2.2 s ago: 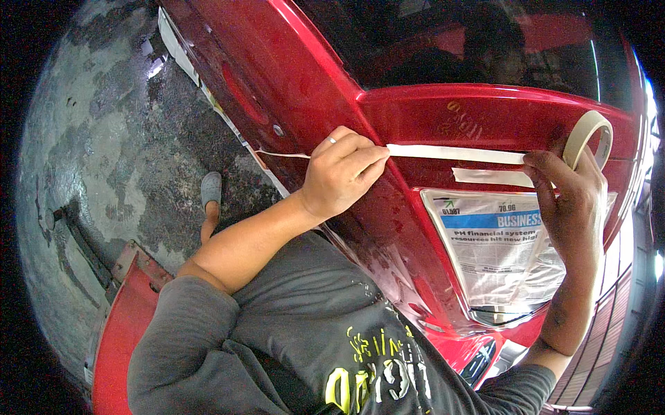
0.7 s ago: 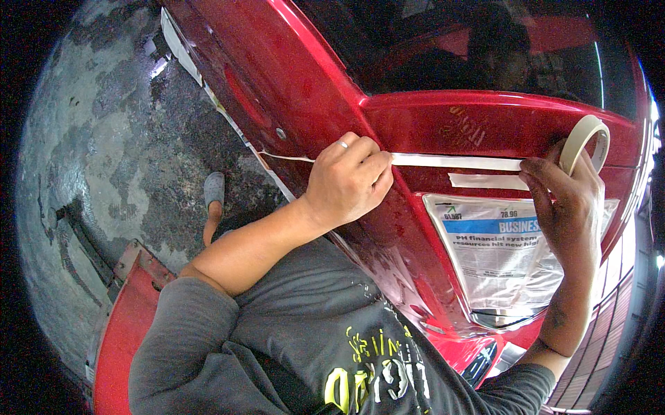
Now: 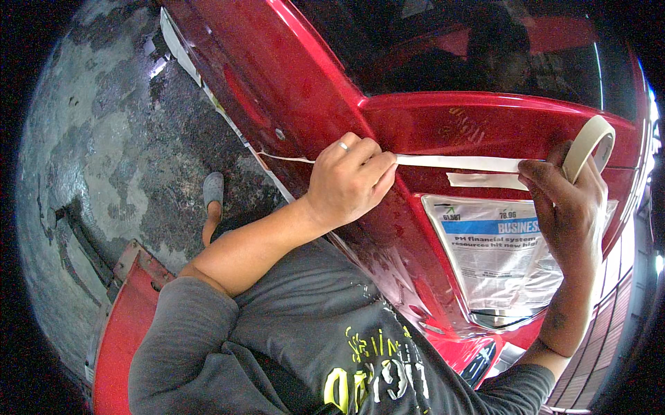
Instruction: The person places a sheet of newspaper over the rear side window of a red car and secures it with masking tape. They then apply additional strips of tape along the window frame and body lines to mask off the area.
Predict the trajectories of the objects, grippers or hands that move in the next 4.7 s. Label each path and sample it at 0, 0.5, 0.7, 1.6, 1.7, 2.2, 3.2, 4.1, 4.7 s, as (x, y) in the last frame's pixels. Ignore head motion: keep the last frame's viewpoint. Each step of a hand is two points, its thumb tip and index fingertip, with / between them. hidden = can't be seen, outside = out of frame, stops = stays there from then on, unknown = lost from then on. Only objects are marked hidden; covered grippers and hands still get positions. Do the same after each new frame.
roll of masking tape: (589, 147) (589, 150) (582, 150) (592, 155) (592, 158) (597, 159) (594, 164) (623, 208) (587, 198)
long strip of masking tape: (431, 161) (434, 161) (435, 162) (440, 161) (440, 160) (452, 161) (459, 161) (488, 159) (522, 157)
left hand: (391, 166)/(390, 161) (390, 165)/(390, 161) (391, 165)/(390, 161) (392, 166)/(397, 158) (395, 165)/(400, 155) (419, 168)/(425, 160) (419, 169)/(433, 158) (473, 182)/(482, 158) (503, 171)/(510, 161)
right hand: (533, 181)/(532, 170) (535, 185)/(533, 170) (535, 185)/(532, 172) (548, 186)/(539, 171) (547, 187)/(539, 172) (549, 182)/(542, 168) (548, 186)/(537, 166) (560, 198)/(590, 165) (550, 183)/(550, 188)

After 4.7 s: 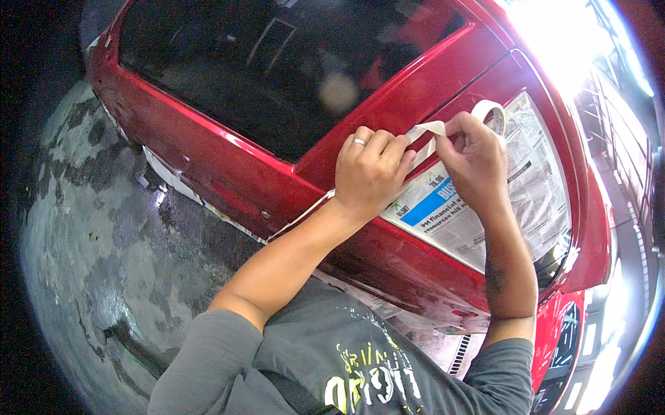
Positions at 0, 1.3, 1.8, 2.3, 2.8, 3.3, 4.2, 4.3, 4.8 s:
long strip of masking tape: (412, 135) (423, 128) (426, 125) (404, 143) (418, 131) (426, 126) (508, 59) stops
left hand: (408, 154)/(404, 144) (410, 146)/(410, 137) (415, 143)/(414, 132) (485, 123)/(469, 85) (506, 109)/(483, 69) (516, 100)/(488, 63) (511, 86)/(479, 47) (502, 90)/(471, 50) (496, 90)/(469, 51)
right hand: (445, 135)/(452, 137) (497, 62)/(504, 67) (497, 60)/(505, 65) (493, 57)/(500, 63) (499, 55)/(505, 59) (529, 50)/(537, 49) (558, 92)/(555, 95) (555, 92)/(554, 95) (548, 76)/(547, 75)

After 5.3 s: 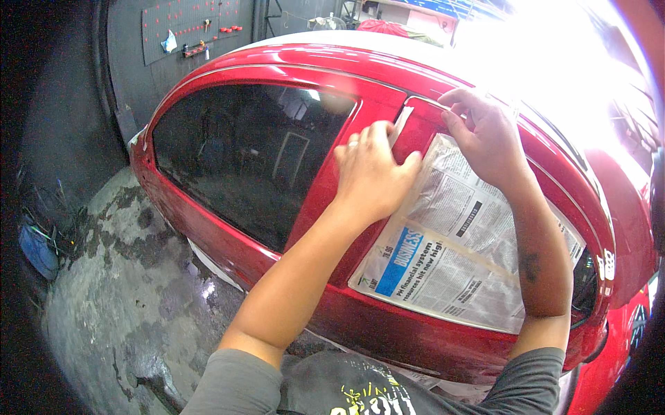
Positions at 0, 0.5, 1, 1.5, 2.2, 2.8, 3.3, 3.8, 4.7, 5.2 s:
roll of masking tape: hidden (474, 84) (493, 92) (447, 56) (433, 52) (483, 95) (500, 119) (482, 111) (447, 82) (432, 76)
long strip of masking tape: (399, 124) (406, 114) (399, 127) (353, 208) (353, 208) (349, 212) (344, 226) (346, 219) (357, 202) (362, 190)
left hand: (411, 155)/(385, 131) (421, 143)/(394, 118) (415, 149)/(392, 121) (390, 91)/(381, 82) (390, 84)/(381, 77) (406, 122)/(406, 100) (416, 132)/(399, 92) (404, 137)/(399, 102) (362, 213)/(354, 207) (358, 204)/(355, 200)
right hand: (448, 114)/(446, 102) (436, 108)/(428, 91) (449, 110)/(445, 97) (419, 94)/(420, 90) (418, 92)/(411, 89) (443, 113)/(431, 101) (449, 125)/(442, 92) (434, 120)/(425, 96) (419, 121)/(405, 113) (404, 106)/(406, 102)

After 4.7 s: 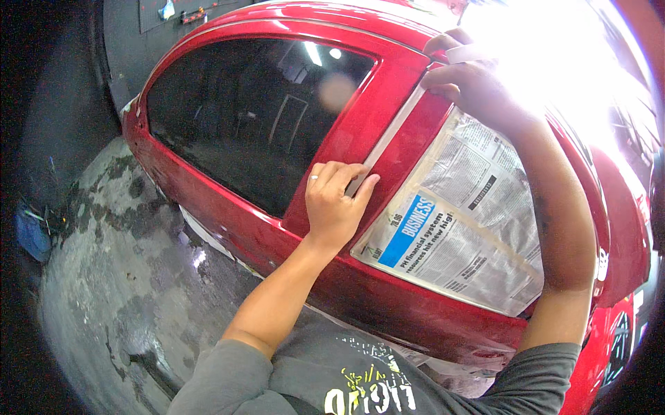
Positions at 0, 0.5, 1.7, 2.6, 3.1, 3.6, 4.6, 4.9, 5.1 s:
roll of masking tape: (471, 54) (455, 46) (463, 18) (410, 112) (407, 116) (421, 121) (441, 128) (437, 126) (424, 122)
long strip of masking tape: (368, 166) (374, 153) (381, 130) (356, 187) (352, 188) (353, 190) (327, 222) (364, 176) (353, 193)
left hand: (372, 178)/(363, 171) (368, 168)/(364, 164) (375, 133)/(368, 132) (355, 206)/(348, 199) (347, 198)/(344, 196) (350, 200)/(343, 194) (379, 188)/(367, 164) (366, 198)/(357, 179) (352, 209)/(345, 198)
right hand: (438, 89)/(425, 79) (424, 72)/(426, 69) (416, 62)/(413, 48) (389, 154)/(380, 148) (380, 151)/(375, 143) (388, 152)/(380, 147) (396, 154)/(387, 140) (398, 155)/(387, 148) (388, 152)/(381, 146)

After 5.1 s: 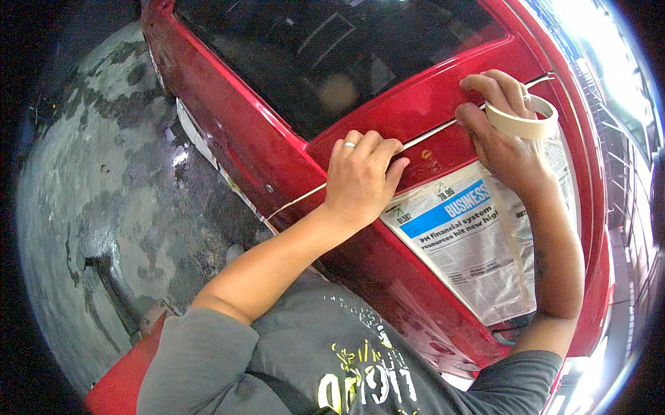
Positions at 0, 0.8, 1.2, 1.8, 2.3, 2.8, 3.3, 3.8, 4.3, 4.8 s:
roll of masking tape: (522, 116) (510, 141) (482, 135) (473, 132) (474, 132) (474, 139) (471, 134) (457, 164) (438, 155) (427, 154)
long strip of masking tape: (408, 145) (390, 155) (384, 157) (380, 156) (383, 156) (382, 157) (382, 155) (374, 161) (370, 164) (366, 166)
left hand: (400, 161)/(396, 147) (365, 186)/(359, 184) (365, 174)/(361, 170) (356, 166)/(351, 161) (375, 169)/(369, 164) (375, 164)/(367, 163) (371, 161)/(362, 164) (349, 183)/(343, 176) (351, 181)/(346, 176) (347, 178)/(342, 176)
right hand: (471, 123)/(468, 113) (444, 152)/(439, 145) (428, 152)/(418, 142) (426, 149)/(413, 137) (423, 147)/(415, 136) (413, 151)/(414, 139) (407, 141)/(412, 136) (410, 169)/(383, 158) (392, 166)/(378, 157) (374, 170)/(375, 158)

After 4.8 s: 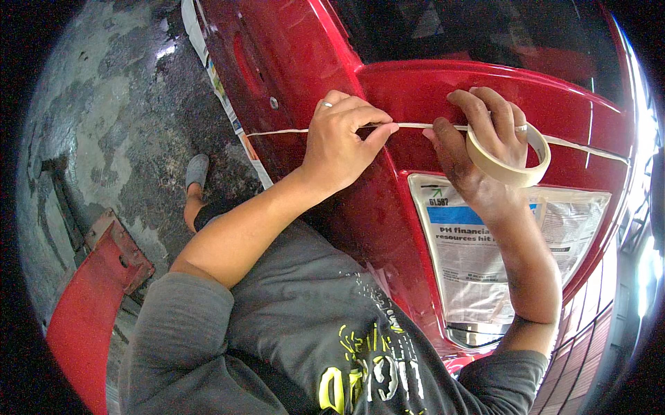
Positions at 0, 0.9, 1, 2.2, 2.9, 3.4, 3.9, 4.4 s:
roll of masking tape: (508, 154) (492, 151) (492, 151) (483, 145) (507, 148) (560, 160) (502, 173) (494, 178)
long strip of masking tape: (424, 126) (418, 126) (418, 126) (409, 125) (425, 125) (434, 124) (443, 126) (442, 127)
left hand: (390, 127)/(384, 123) (381, 136)/(382, 126) (380, 135)/(381, 126) (383, 125)/(380, 121) (403, 127)/(379, 116) (390, 131)/(354, 121) (387, 133)/(385, 113) (384, 174)/(405, 128)
right hand: (436, 137)/(446, 125) (436, 132)/(440, 126) (435, 131)/(439, 126) (423, 126)/(429, 119) (431, 123)/(444, 110) (463, 130)/(489, 101) (447, 144)/(439, 122) (437, 153)/(431, 125)

